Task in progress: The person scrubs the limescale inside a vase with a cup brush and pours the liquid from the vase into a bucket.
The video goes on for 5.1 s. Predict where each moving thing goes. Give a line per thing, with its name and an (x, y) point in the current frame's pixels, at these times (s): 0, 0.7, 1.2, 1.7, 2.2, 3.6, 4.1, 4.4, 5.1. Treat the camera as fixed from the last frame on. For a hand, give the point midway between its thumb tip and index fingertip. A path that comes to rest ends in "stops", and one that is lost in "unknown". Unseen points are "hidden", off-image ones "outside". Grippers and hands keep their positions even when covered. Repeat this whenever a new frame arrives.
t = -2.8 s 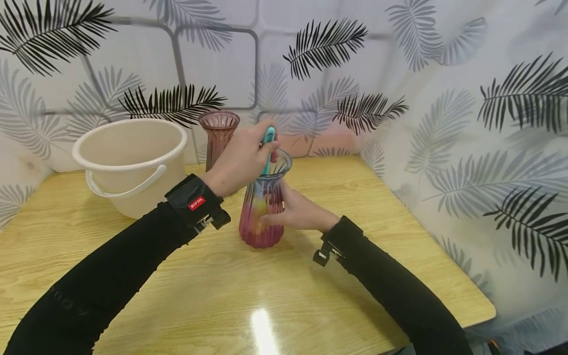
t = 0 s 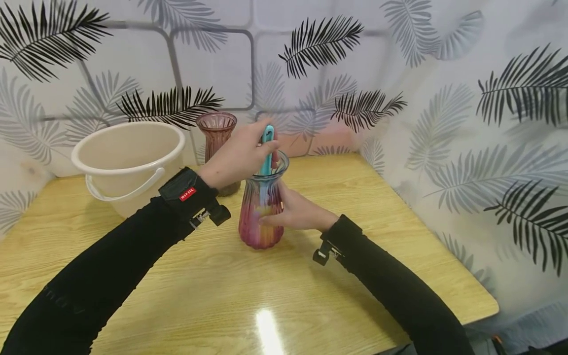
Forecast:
turquoise cup brush with yellow sponge head: (265, 178) (254, 177) (262, 175) (262, 175) (262, 175) (249, 179) (260, 176) stops
left hand: (279, 148) (263, 142) (239, 152) (268, 187) (270, 188) stops
right hand: (263, 193) (263, 192) (264, 194) (263, 195) (275, 190) (255, 153) (262, 148) (262, 149) (258, 145)

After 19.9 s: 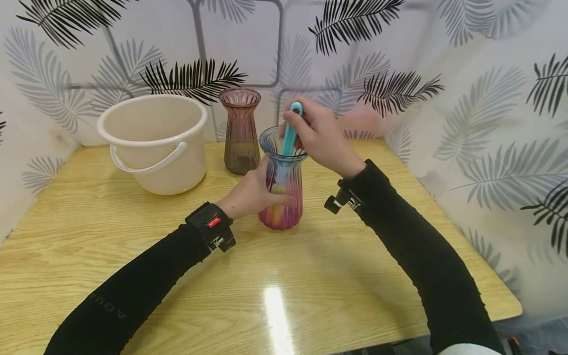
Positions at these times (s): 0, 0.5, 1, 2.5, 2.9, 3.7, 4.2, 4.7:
right hand: (287, 123) (282, 127) (289, 124) (279, 133) (285, 125) (276, 130) (287, 126) (282, 130)

